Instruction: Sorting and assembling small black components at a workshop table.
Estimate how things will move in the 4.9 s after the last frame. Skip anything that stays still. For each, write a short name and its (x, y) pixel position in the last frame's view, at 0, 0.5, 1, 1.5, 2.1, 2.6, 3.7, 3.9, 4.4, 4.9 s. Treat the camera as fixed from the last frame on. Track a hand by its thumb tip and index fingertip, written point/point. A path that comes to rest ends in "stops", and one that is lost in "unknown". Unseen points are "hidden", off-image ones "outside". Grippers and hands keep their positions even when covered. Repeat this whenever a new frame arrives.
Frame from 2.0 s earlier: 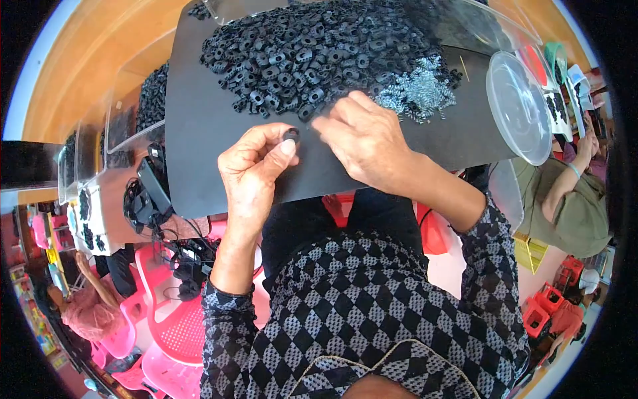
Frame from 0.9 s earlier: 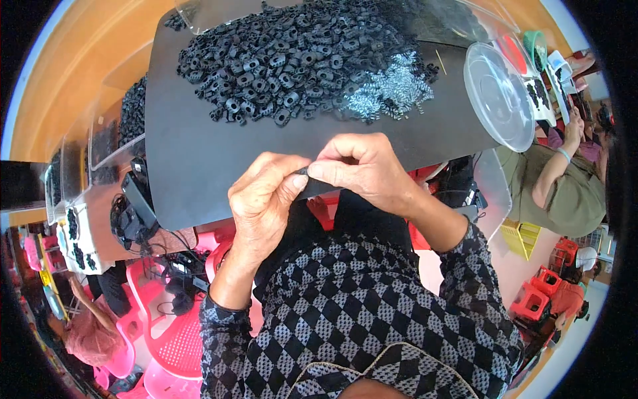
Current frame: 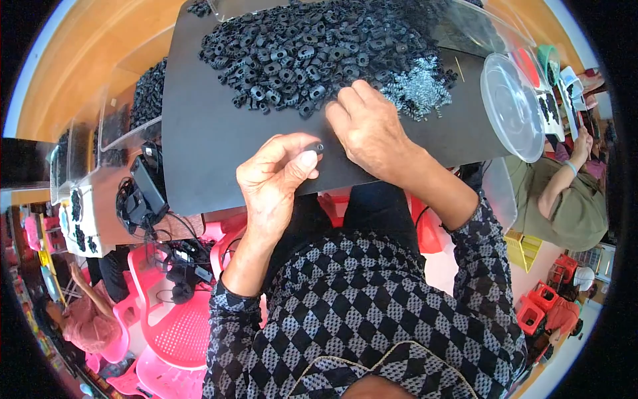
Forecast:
black plastic cord lock body: (314, 149) (316, 147) (324, 155) (327, 166) (328, 165) (328, 168) (326, 173) stops
small black plastic plunger: hidden (330, 143) (335, 151) (336, 164) (336, 161) (336, 163) (336, 172) stops
left hand: (315, 155)/(314, 140) (314, 152)/(315, 138) (326, 160)/(327, 144) (331, 171)/(329, 155) (334, 173)/(331, 156) (331, 176)/(330, 159) (334, 181)/(330, 165) (331, 181)/(328, 166) (329, 178)/(325, 163) (332, 182)/(328, 168)
right hand: (339, 129)/(341, 119) (344, 144)/(344, 132) (344, 152)/(341, 140) (346, 163)/(343, 156) (345, 166)/(344, 160) (346, 164)/(346, 163) (346, 169)/(347, 170) (344, 172)/(343, 171) stops

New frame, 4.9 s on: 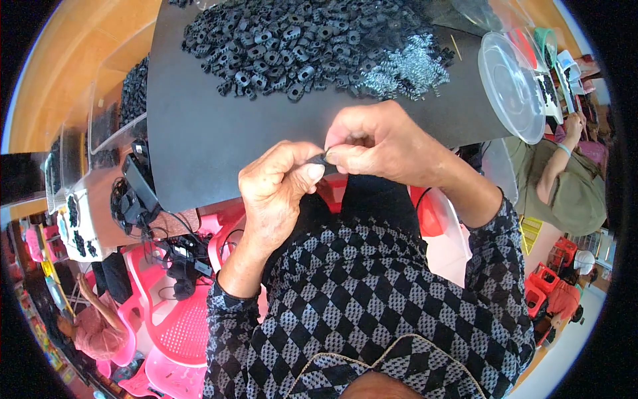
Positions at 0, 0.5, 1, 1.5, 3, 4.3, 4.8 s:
black plastic cord lock body: (317, 160) (315, 153) (316, 156) (318, 162) (304, 150) hidden hidden
left hand: (325, 168)/(320, 154) (321, 158)/(316, 147) (324, 161)/(317, 149) (322, 166)/(318, 158) (320, 151)/(303, 138) (286, 119)/(287, 101) (289, 132)/(284, 116)
right hand: (335, 157)/(337, 154) (329, 149)/(334, 141) (336, 155)/(339, 155) (335, 174)/(350, 165) (321, 139)/(312, 161) outside (397, 91)/(402, 87)

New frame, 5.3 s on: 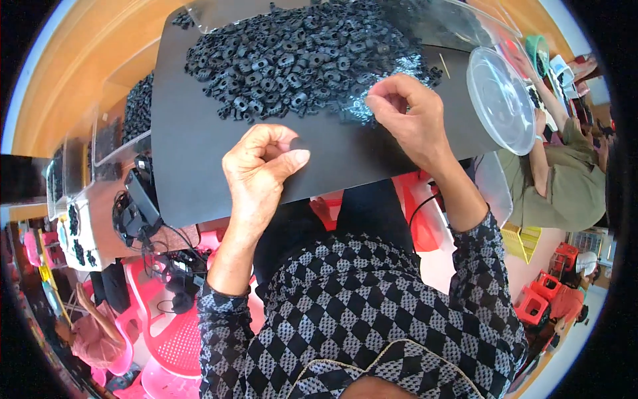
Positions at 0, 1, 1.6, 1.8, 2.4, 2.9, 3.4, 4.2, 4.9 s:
black plastic cord lock body: (298, 145) (295, 150) (298, 153) (298, 153) (300, 161) (279, 151) (284, 152) (297, 155) (297, 163)
small silver spring: hidden (312, 148) (306, 149) (308, 152) (294, 149) (282, 147) (289, 150) hidden hidden
left hand: (303, 155)/(292, 143) (289, 149)/(290, 141) (291, 152)/(292, 142) (292, 151)/(292, 143) (301, 165)/(303, 153) (280, 157)/(279, 143) (286, 158)/(285, 144) (299, 161)/(297, 143) (305, 169)/(301, 156)
right hand: (372, 103)/(377, 98) (326, 143)/(330, 140) (320, 150)/(324, 146) (320, 151)/(324, 147) (322, 175)/(318, 157) (309, 123)/(316, 114) (319, 119)/(321, 111) (317, 148)/(310, 141) (311, 157)/(316, 154)

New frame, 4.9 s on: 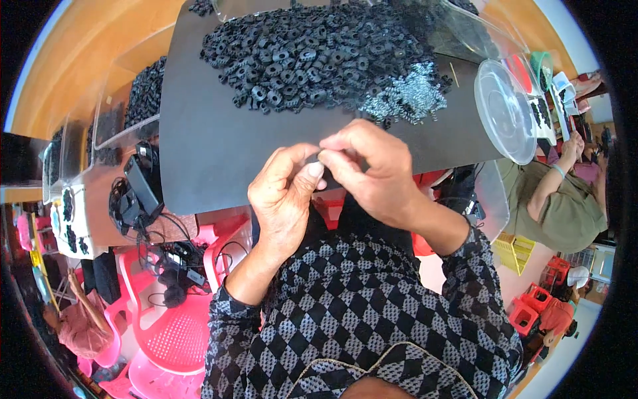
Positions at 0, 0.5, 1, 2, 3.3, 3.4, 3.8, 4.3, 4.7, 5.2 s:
black plastic cord lock body: (313, 159) (312, 163) (317, 157) hidden (316, 175) (319, 174) (320, 169) (320, 163) (316, 167) (321, 175)
small black plastic plunger: (320, 153) (321, 159) (326, 153) (328, 162) (327, 170) (329, 169) (329, 164) (330, 156) (327, 162) (330, 170)
right hand: (330, 153)/(335, 150) (332, 153)/(325, 152) (338, 147)/(333, 148) (338, 166)/(336, 158) (337, 181)/(338, 170) (338, 181)/(338, 168) (337, 174)/(339, 165) (337, 165)/(338, 158) (334, 166)/(332, 157) (337, 174)/(335, 162)

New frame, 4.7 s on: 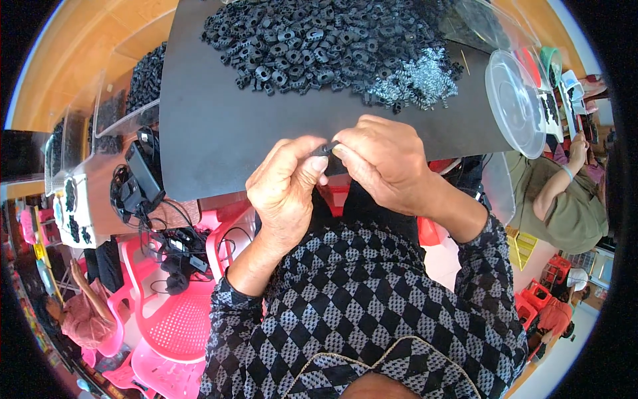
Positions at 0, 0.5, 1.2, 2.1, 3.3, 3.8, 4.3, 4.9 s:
left hand: (325, 154)/(319, 142) (330, 159)/(324, 152) (326, 149)/(318, 133) (327, 147)/(318, 134) (328, 126)/(334, 104) (341, 132)/(347, 115) (359, 128)/(357, 108) (354, 71)/(367, 54)
right hand: (341, 149)/(338, 139) (344, 158)/(341, 144) (339, 126)/(334, 156) (329, 131)/(327, 160) (456, 25)/(458, 15) (394, 114)/(399, 104) (372, 117)/(371, 116) (383, 117)/(386, 106)

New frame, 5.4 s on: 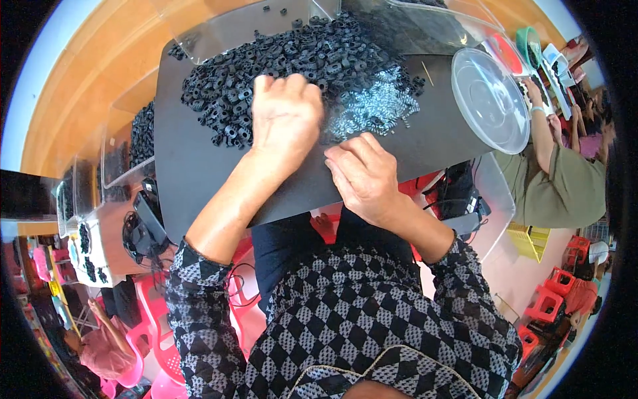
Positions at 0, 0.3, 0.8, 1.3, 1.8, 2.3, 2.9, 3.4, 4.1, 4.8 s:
black plastic cord lock body: hidden (285, 111) (284, 154) (278, 161) (277, 160) (276, 163) (281, 164) (288, 160) (281, 173) (264, 173)
small silver spring: hidden hidden hidden hidden hidden hidden hidden (307, 150) (286, 159) (266, 169)
left hand: (312, 106)/(310, 102) (283, 107)/(285, 99) (278, 150)/(280, 138) (275, 162)/(277, 150) (274, 162)/(275, 149) (273, 166)/(273, 152) (282, 168)/(281, 154) (286, 164)/(286, 151) (282, 173)/(283, 161) (263, 176)/(264, 165)
right hand: (334, 162)/(334, 153) (331, 173)/(325, 157) (320, 165)/(309, 153) (309, 170)/(303, 153) (312, 164)/(309, 152) (363, 137)/(360, 126) (365, 124)/(365, 117) (321, 147)/(318, 137) (305, 181)/(287, 159) (303, 160)/(298, 151)

